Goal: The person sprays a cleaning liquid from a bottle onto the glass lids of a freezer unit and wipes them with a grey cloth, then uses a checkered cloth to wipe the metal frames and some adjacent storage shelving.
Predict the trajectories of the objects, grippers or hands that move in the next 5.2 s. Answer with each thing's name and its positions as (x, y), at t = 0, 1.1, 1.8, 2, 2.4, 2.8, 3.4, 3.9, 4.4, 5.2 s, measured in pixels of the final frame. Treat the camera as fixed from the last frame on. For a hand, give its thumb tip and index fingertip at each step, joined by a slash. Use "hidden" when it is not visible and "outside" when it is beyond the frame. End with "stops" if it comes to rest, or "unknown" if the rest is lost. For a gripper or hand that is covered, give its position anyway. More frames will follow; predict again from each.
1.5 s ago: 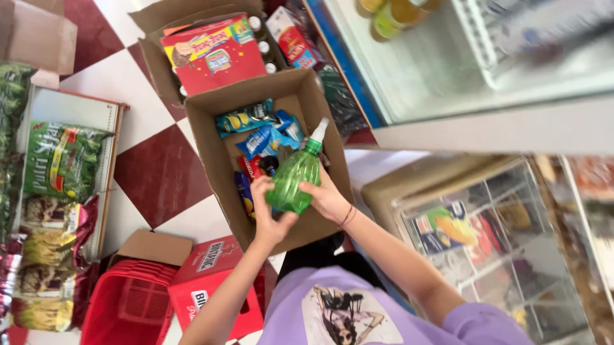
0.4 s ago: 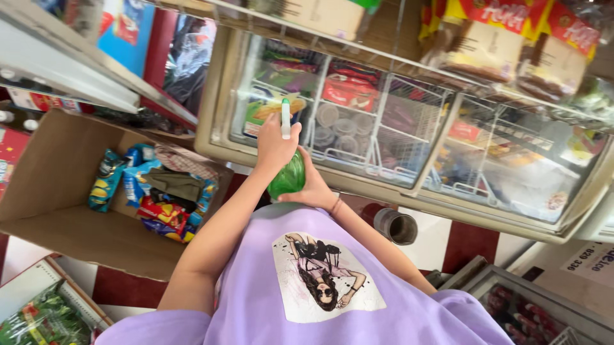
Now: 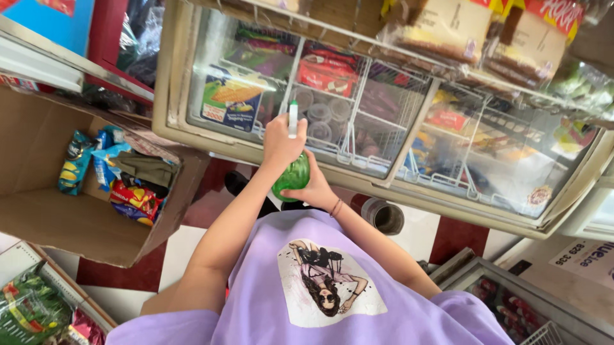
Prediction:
green spray bottle: (292, 172) (302, 187) (420, 203) (439, 207) (475, 212) (485, 222) (432, 220) (391, 206) (275, 230) (135, 200)
left hand: (304, 120)/(297, 126) (329, 145)/(320, 138) (479, 170)/(464, 170) (503, 176)/(487, 175) (551, 191)/(536, 188) (574, 210)/(558, 202) (491, 189)/(480, 190) (433, 199)/(413, 178) (290, 269)/(237, 245) (88, 232)/(56, 232)
right hand: (283, 194)/(298, 147) (300, 208)/(318, 164) (435, 221)/(454, 186) (459, 224)/(476, 190) (502, 230)/(521, 202) (514, 236)/(537, 214) (470, 244)/(476, 206) (414, 236)/(413, 194) (289, 262)/(262, 233) (132, 215)/(83, 197)

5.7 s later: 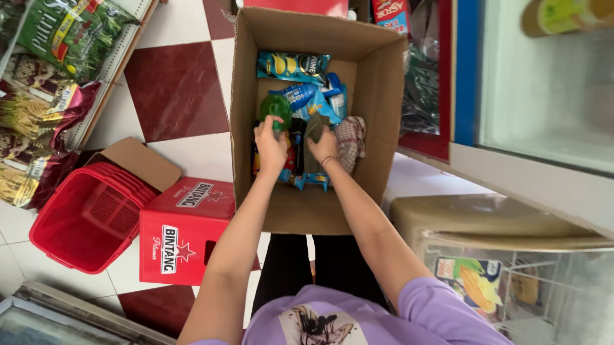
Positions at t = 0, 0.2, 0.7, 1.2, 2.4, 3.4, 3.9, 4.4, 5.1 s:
green spray bottle: (275, 112) (273, 105) (275, 101) (268, 92) stops
grey cloth: (316, 132) (315, 128) (320, 146) (320, 184) (456, 303) (482, 281) (483, 264) (476, 258) (448, 269)
left hand: (282, 135)/(280, 121) (279, 124)/(278, 110) (281, 122)/(264, 89) (304, 195)/(315, 175) outside (497, 316)/(534, 314) (504, 296)/(541, 296) (505, 282)/(541, 279) (471, 301)/(509, 299)
right hand: (307, 138)/(323, 123) (302, 126)/(316, 126) (326, 124)/(326, 130) (375, 195)/(363, 174) outside (489, 321)/(523, 322) (498, 303)/(532, 303) (505, 291)/(536, 291) (468, 303)/(499, 303)

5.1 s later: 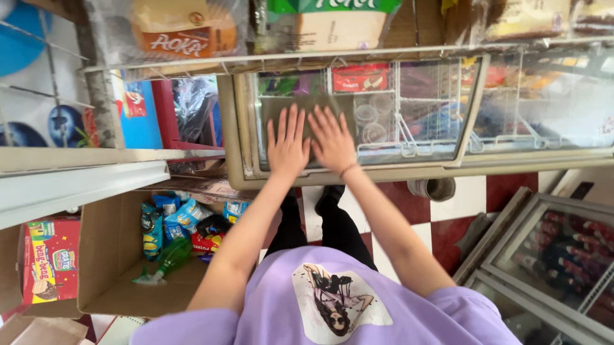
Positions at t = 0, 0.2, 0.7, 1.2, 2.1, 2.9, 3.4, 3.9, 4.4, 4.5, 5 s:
grey cloth: (307, 129) (331, 92) (355, 140) (402, 93) (459, 83) (440, 157) (395, 160) (313, 166) (251, 162) (249, 159) (242, 133)
left hand: (308, 140)/(301, 111) (331, 99)/(324, 65) (354, 155)/(353, 128) (405, 103)/(401, 74) (464, 84)/(462, 54) (434, 178)/(442, 156) (387, 179)/(391, 164) (305, 188)/(307, 170) (251, 183)/(239, 159) (247, 175)/(237, 152) (242, 152)/(231, 126)
right hand: (313, 141)/(310, 115) (333, 101)/(333, 72) (361, 159)/(358, 136) (412, 107)/(411, 79) (467, 86)/(469, 59) (444, 180)/(440, 160) (404, 181)/(393, 166) (331, 183)/(312, 171) (259, 183)/(246, 164) (258, 178)/(245, 159) (251, 155)/(245, 130)

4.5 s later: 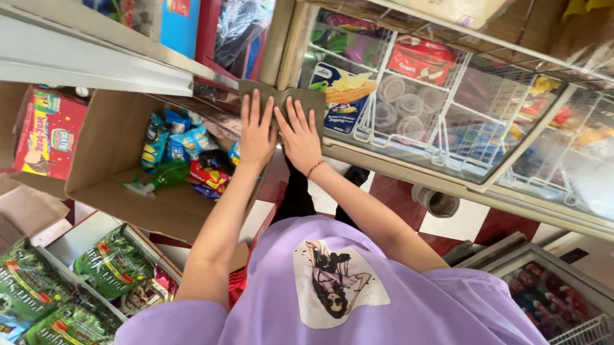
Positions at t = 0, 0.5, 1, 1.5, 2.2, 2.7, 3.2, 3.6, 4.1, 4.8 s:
grey cloth: (281, 109) (284, 79) (300, 24) (290, 122) (444, 167) (548, 118) (521, 153) (508, 177) (598, 128) (585, 165)
left hand: (273, 126)/(272, 97) (277, 100)/(276, 67) (296, 27)/(296, 2) (281, 142)/(290, 119) (427, 184)/(452, 168) (537, 136)/(564, 109) (509, 170)/(532, 147) (495, 197)/(520, 179) (583, 151)/(612, 123) (576, 183)/(599, 158)
right hand: (282, 133)/(277, 107) (285, 105)/(289, 77) (306, 31)/(308, 11) (294, 148)/(291, 125) (437, 192)/(443, 173) (540, 145)/(555, 124) (513, 174)/(532, 155) (504, 201)/(510, 184) (583, 151)/(601, 130) (582, 186)/(589, 166)

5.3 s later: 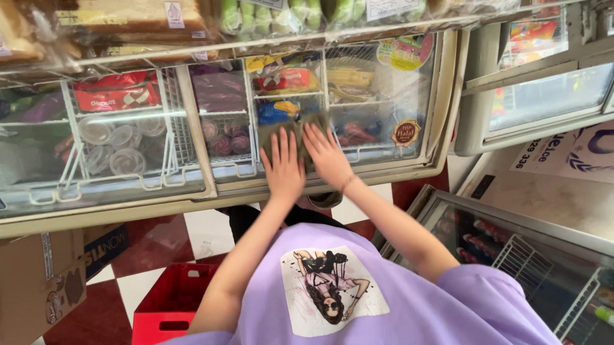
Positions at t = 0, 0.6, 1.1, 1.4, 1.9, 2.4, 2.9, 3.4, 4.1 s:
grey cloth: (296, 139) (320, 70) (349, 120) (387, 64) (385, 137) (421, 64) (405, 141) (456, 133) (466, 55)
left hand: (301, 159)/(291, 134) (322, 88)/(313, 55) (349, 142)/(351, 113) (383, 74)/(382, 45) (376, 155)/(388, 130) (415, 75)/(425, 41) (399, 149)/(415, 136) (444, 136)/(468, 132) (455, 51)/(477, 30)
right hand: (317, 159)/(305, 134) (329, 90)/(330, 61) (364, 145)/(361, 118) (388, 75)/(400, 44) (387, 165)/(392, 140) (419, 76)/(434, 47) (406, 166)/(414, 146) (432, 158)/(452, 146) (450, 76)/(473, 54)

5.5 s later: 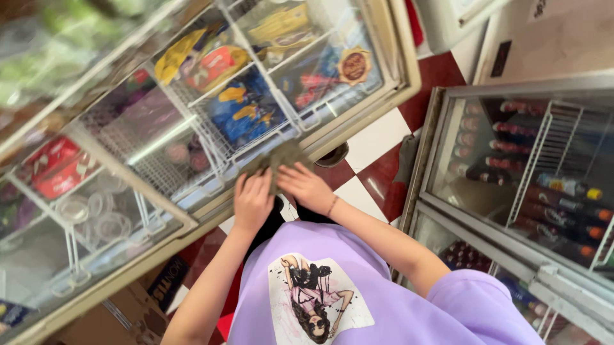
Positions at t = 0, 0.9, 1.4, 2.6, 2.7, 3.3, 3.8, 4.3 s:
grey cloth: (276, 163) (334, 130) (318, 139) (195, 223) (193, 227) (78, 295) (86, 291) (89, 289)
left hand: (270, 194)/(268, 169) (333, 150)/(333, 133) (312, 166)/(312, 144) (191, 255)/(185, 237) (187, 259)/(181, 241) (79, 325)/(70, 314) (99, 314)/(86, 302) (95, 318)/(82, 306)
right hand: (294, 189)/(281, 179) (360, 144)/(346, 136) (340, 154)/(327, 149) (217, 233)/(198, 231) (216, 237)/(196, 234) (103, 305)/(77, 308) (122, 297)/(95, 299) (126, 293)/(103, 294)

